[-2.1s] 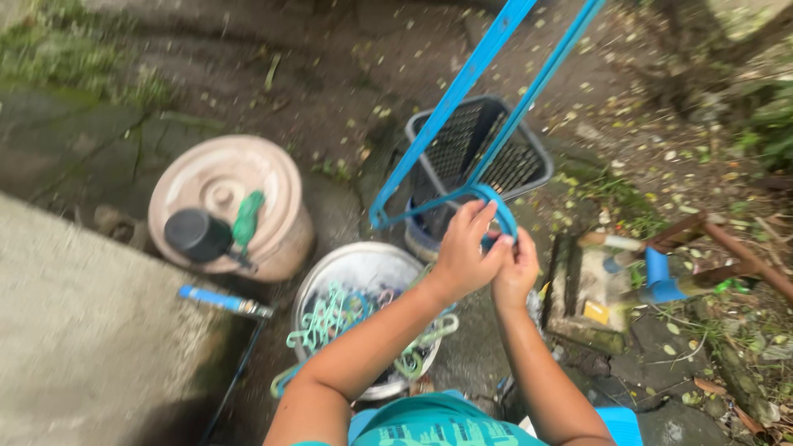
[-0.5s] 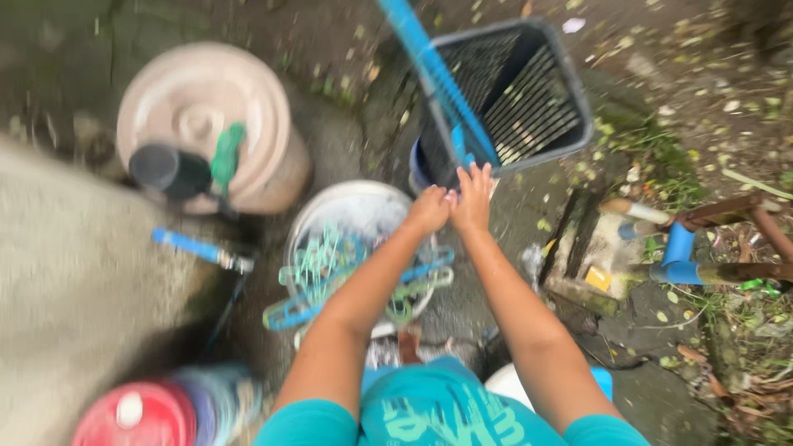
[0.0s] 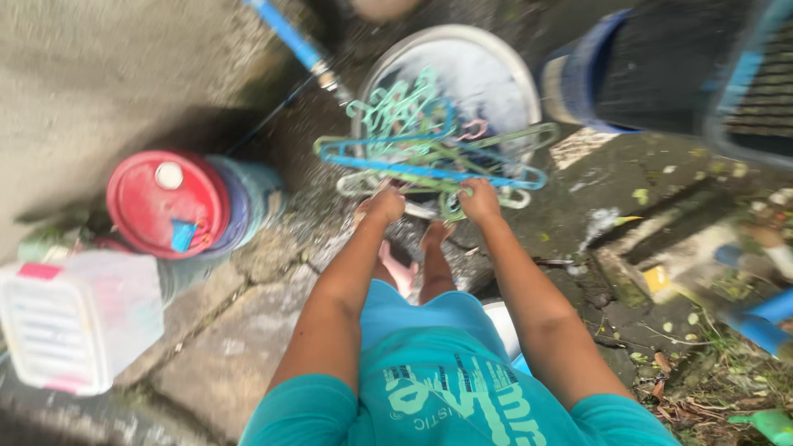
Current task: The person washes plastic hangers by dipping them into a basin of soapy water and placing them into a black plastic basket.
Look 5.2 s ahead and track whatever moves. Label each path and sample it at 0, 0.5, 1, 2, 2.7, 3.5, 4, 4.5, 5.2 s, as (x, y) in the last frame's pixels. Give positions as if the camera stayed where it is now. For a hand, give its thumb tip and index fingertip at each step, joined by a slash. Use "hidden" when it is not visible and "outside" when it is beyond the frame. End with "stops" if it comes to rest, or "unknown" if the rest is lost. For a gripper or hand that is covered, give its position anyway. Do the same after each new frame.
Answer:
large blue plastic hanger: (428, 162) (428, 162) (406, 154) (387, 154) (355, 169) (374, 164) (400, 146) (383, 140) (318, 173)
metal faucet handle: (330, 82) (330, 82) (325, 71) (345, 106) stops
left hand: (402, 197)/(397, 195) (371, 180)/(355, 174) (366, 182)/(337, 179) (374, 127)/(375, 121) (285, 195)/(290, 194) (381, 122)/(375, 111) (388, 118)/(383, 115) (365, 137)/(363, 130) (331, 154)/(331, 152)
right hand: (460, 191)/(463, 183) (420, 195)/(422, 187) (395, 148)/(415, 123) (397, 145)/(383, 125) (424, 131)/(435, 97) (392, 139)/(393, 135) (394, 124)/(408, 134) (444, 103)/(453, 88) (397, 116)/(397, 116)

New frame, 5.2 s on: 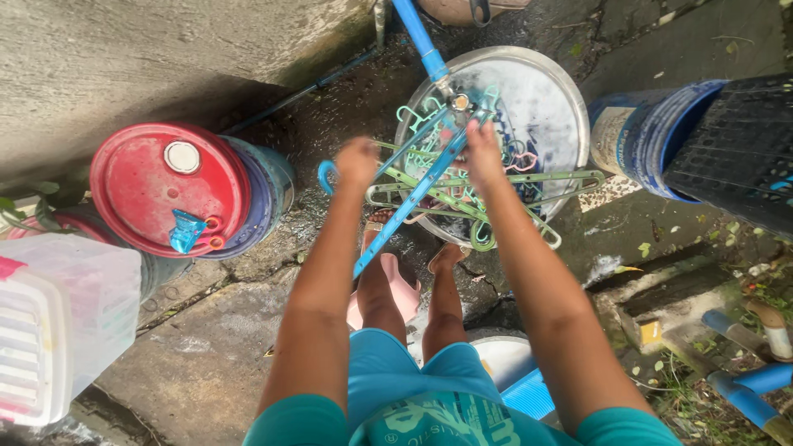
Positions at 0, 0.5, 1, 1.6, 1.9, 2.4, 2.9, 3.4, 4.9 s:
large blue plastic hanger: (415, 183) (391, 179) (415, 187) (428, 177) (439, 151) (483, 159) (445, 126) (405, 120) (442, 176)
left hand: (372, 145)/(371, 143) (456, 115)/(462, 116) (457, 128)/(455, 123) (440, 87)/(449, 72) (383, 81)/(387, 68) (417, 119)/(393, 119) (422, 106)/(415, 105) (358, 116)/(353, 109) (424, 184)/(424, 192)
right hand: (473, 122)/(468, 122) (472, 134)/(466, 129) (454, 144)/(448, 143) (453, 146)/(445, 144) (458, 161)/(461, 154) (455, 139)/(459, 136) (442, 131)/(443, 114) (478, 144)/(478, 138) (468, 132)/(467, 138)

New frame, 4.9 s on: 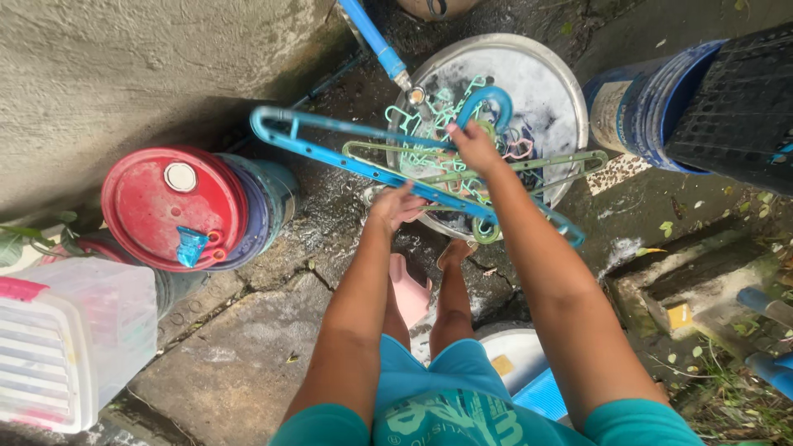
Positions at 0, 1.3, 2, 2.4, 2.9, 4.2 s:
large blue plastic hanger: (428, 171) (444, 141) (467, 138) (478, 155) (457, 190) (527, 112)
left hand: (411, 180)/(413, 188) (402, 130)/(403, 118) (364, 136)/(369, 138) (433, 195)/(437, 183) (461, 254)/(462, 247) (442, 85)/(399, 94)
right hand: (448, 124)/(449, 130) (462, 140)/(465, 135) (564, 173)/(568, 169) (533, 189)/(546, 167) (439, 178)/(446, 121) (494, 139)/(579, 54)

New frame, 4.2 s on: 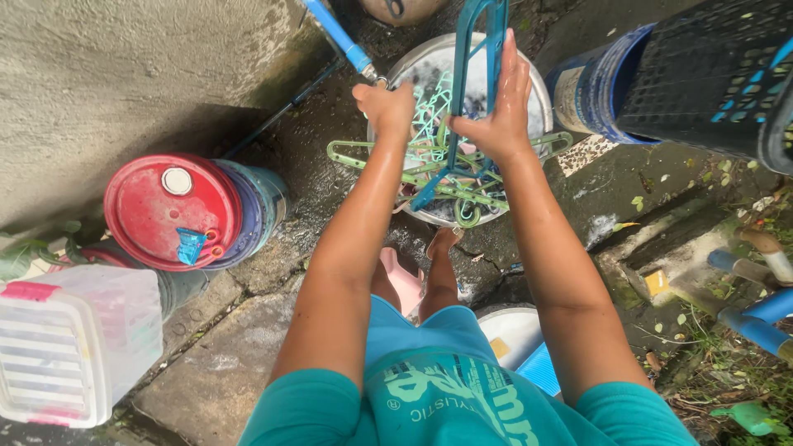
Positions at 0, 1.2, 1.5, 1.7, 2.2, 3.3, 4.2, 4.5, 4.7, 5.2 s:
large blue plastic hanger: (477, 93) (745, 65) outside outside outside hidden hidden hidden hidden hidden
large green plastic hanger: (440, 186) (440, 186) (440, 186) (440, 186) (440, 186) (440, 186) (403, 182) (413, 168) (432, 185) (429, 188)
metal faucet handle: (382, 84) (367, 98) (367, 98) (367, 98) (367, 98) (367, 98) (375, 101) (382, 106) (371, 120) (371, 120)
left hand: (407, 80)/(369, 92) (547, 179)/(581, 142) outside outside (647, 115)/(666, 91) (378, 210)/(376, 202) (348, 173)/(344, 176) (383, 155)/(381, 146) (416, 166)/(406, 133) (387, 155)/(376, 136)
right hand: (452, 121)/(513, 36) outside (699, 194)/(694, 195) (649, 203)/(646, 203) (625, 224)/(623, 220) (442, 204)/(445, 202) (411, 153)/(419, 114) (419, 129)/(411, 104) (414, 131)/(402, 112) (396, 147)/(394, 129)

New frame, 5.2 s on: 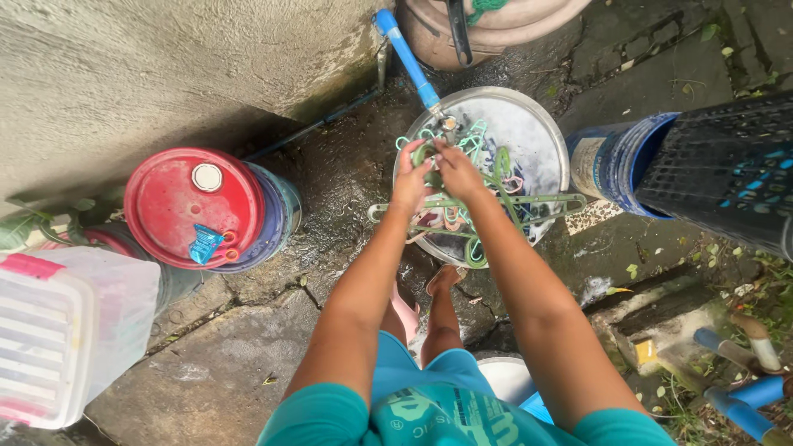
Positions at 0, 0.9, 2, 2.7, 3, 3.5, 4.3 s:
large green plastic hanger: (477, 198) (412, 195) (433, 218) (450, 213) (440, 190) (449, 195) (423, 204)
left hand: (430, 163)/(422, 144) (283, 198)/(279, 176) (429, 156)/(431, 146) (429, 154)/(432, 144) (421, 152)/(422, 138) (402, 140)/(404, 132) (436, 149)/(438, 138)
right hand: (439, 158)/(437, 140) (455, 139)/(457, 130) (448, 160)/(454, 149) (464, 150)/(462, 138) (452, 158)/(457, 146) (461, 183)/(475, 167) (442, 166)/(438, 167)

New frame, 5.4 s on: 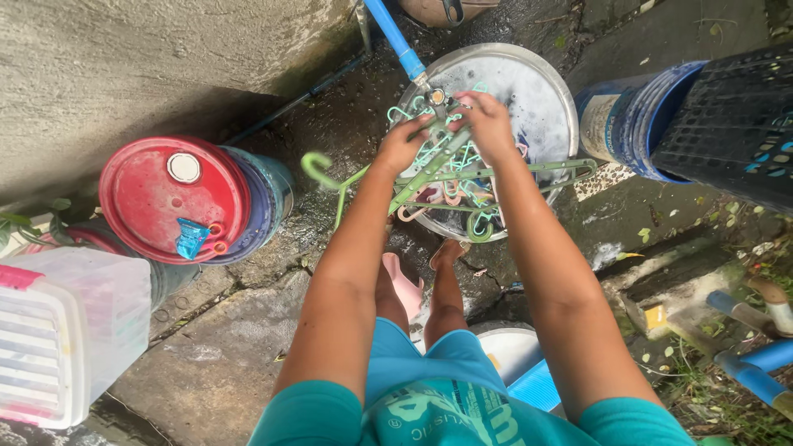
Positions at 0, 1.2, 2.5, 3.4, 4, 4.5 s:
large green plastic hanger: (415, 173) (479, 170) (501, 160) (474, 166) (466, 165) (486, 170)
left hand: (428, 135)/(429, 118) (447, 161)/(438, 153) (413, 111)/(424, 108) (429, 116)/(430, 113) (417, 99)/(436, 118) (434, 108)/(402, 95)
right hand: (463, 104)/(456, 95) (491, 216)/(506, 170) (455, 190)/(459, 187) (497, 227)/(492, 209) (494, 203)/(487, 195) (496, 184)/(488, 179)

